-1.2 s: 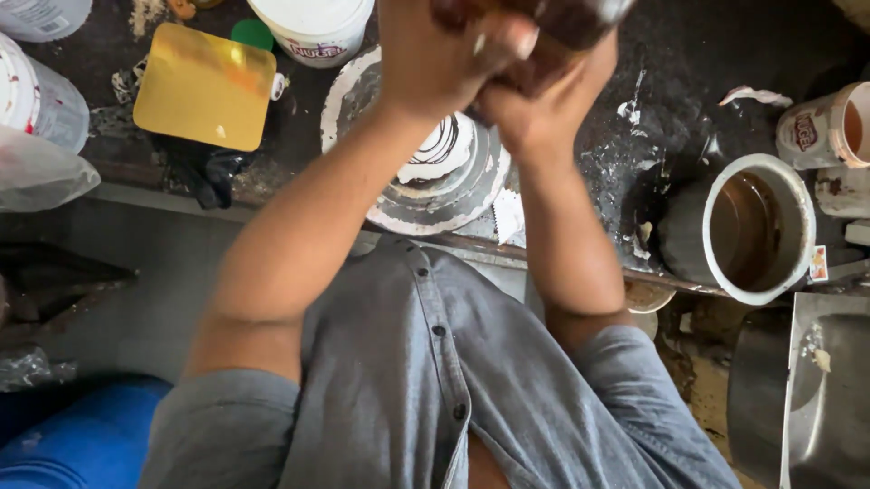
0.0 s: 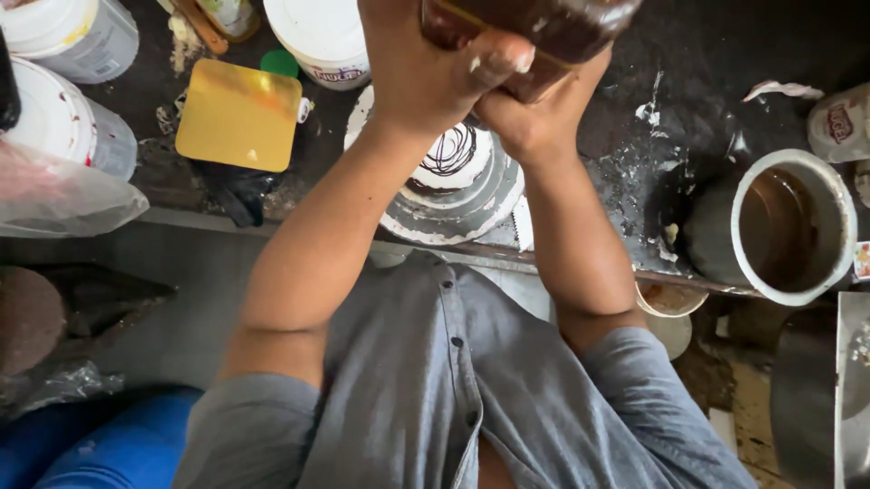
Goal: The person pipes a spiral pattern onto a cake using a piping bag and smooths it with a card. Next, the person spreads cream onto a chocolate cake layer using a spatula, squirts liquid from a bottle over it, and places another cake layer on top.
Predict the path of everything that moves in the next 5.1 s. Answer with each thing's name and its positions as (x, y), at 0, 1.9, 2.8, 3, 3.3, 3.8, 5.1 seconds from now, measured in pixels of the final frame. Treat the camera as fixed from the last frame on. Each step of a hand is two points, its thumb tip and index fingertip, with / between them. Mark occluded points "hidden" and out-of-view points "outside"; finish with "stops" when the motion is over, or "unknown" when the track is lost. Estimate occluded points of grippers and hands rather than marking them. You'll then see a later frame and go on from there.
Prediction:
dark chocolate syrup bottle: (530, 34) (758, 111) (688, 172) stops
plain chocolate cake layer: hidden (597, 122) (597, 122) (581, 121) (583, 124) (487, 150) (441, 134)
left hand: (514, 69)/(480, 1) (416, 48)/(400, 23) (467, 76)/(441, 47) (449, 128)/(419, 93) (405, 180)/(371, 152) (447, 157)/(438, 125) (380, 146)/(379, 135)
right hand: (482, 77)/(504, 22) outside/(843, 56) (589, 164)/(588, 162) (582, 116)/(627, 103) (588, 118)/(600, 102) (508, 144)/(510, 119) (423, 160)/(416, 117)

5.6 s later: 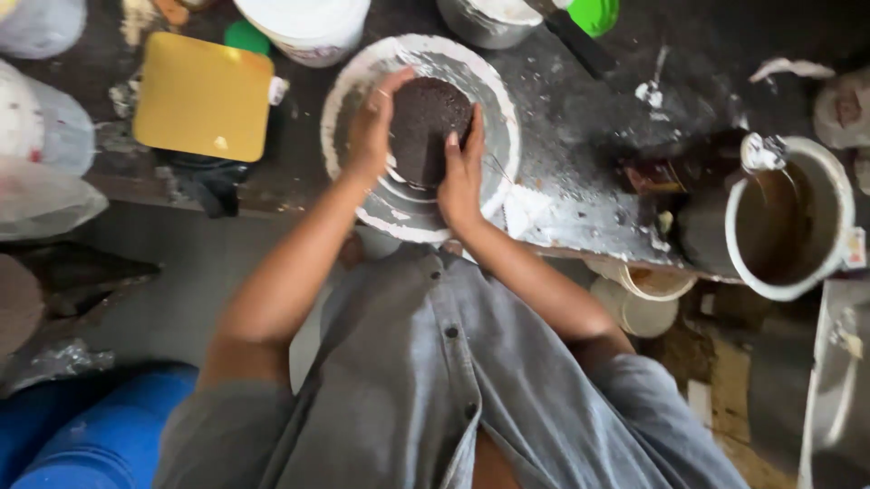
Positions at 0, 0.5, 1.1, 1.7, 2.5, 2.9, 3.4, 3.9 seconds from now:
left hand: (381, 94)/(400, 67) (387, 94)/(415, 78) (389, 97)/(421, 83) (397, 85)/(425, 69) (398, 80)/(427, 69) (398, 90)/(424, 79) (393, 104)/(401, 68) (204, 163)/(176, 150)
right hand: (455, 137)/(477, 108) (492, 133)/(493, 106) (460, 136)/(479, 105) (487, 134)/(483, 107) (496, 128)/(498, 100) (480, 131)/(476, 102) (485, 118)/(472, 93) (310, 180)/(309, 162)

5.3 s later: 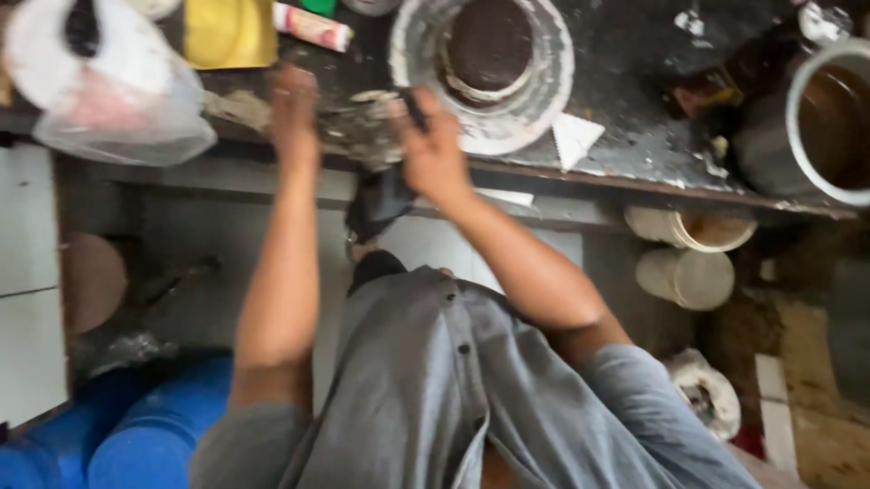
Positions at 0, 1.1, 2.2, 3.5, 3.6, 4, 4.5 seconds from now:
cream-covered cake base with chocolate swirl: (484, 92) (484, 92) (464, 91) stops
black cloth: (385, 190) (542, 103) (532, 148) (532, 144) (529, 135) (516, 145) (515, 127)
left hand: (288, 86)/(277, 67) (412, 17)/(419, 25) (400, 62)/(392, 67) (406, 52)/(404, 56) (411, 19)/(423, 36) (406, 95)/(406, 96) (411, 112)/(418, 116)
right hand: (394, 110)/(407, 92) (538, 119)/(540, 90) (539, 121)/(533, 95) (532, 117)/(525, 93) (536, 107)/(532, 85) (516, 146)/(514, 120) (514, 151)/(510, 123)

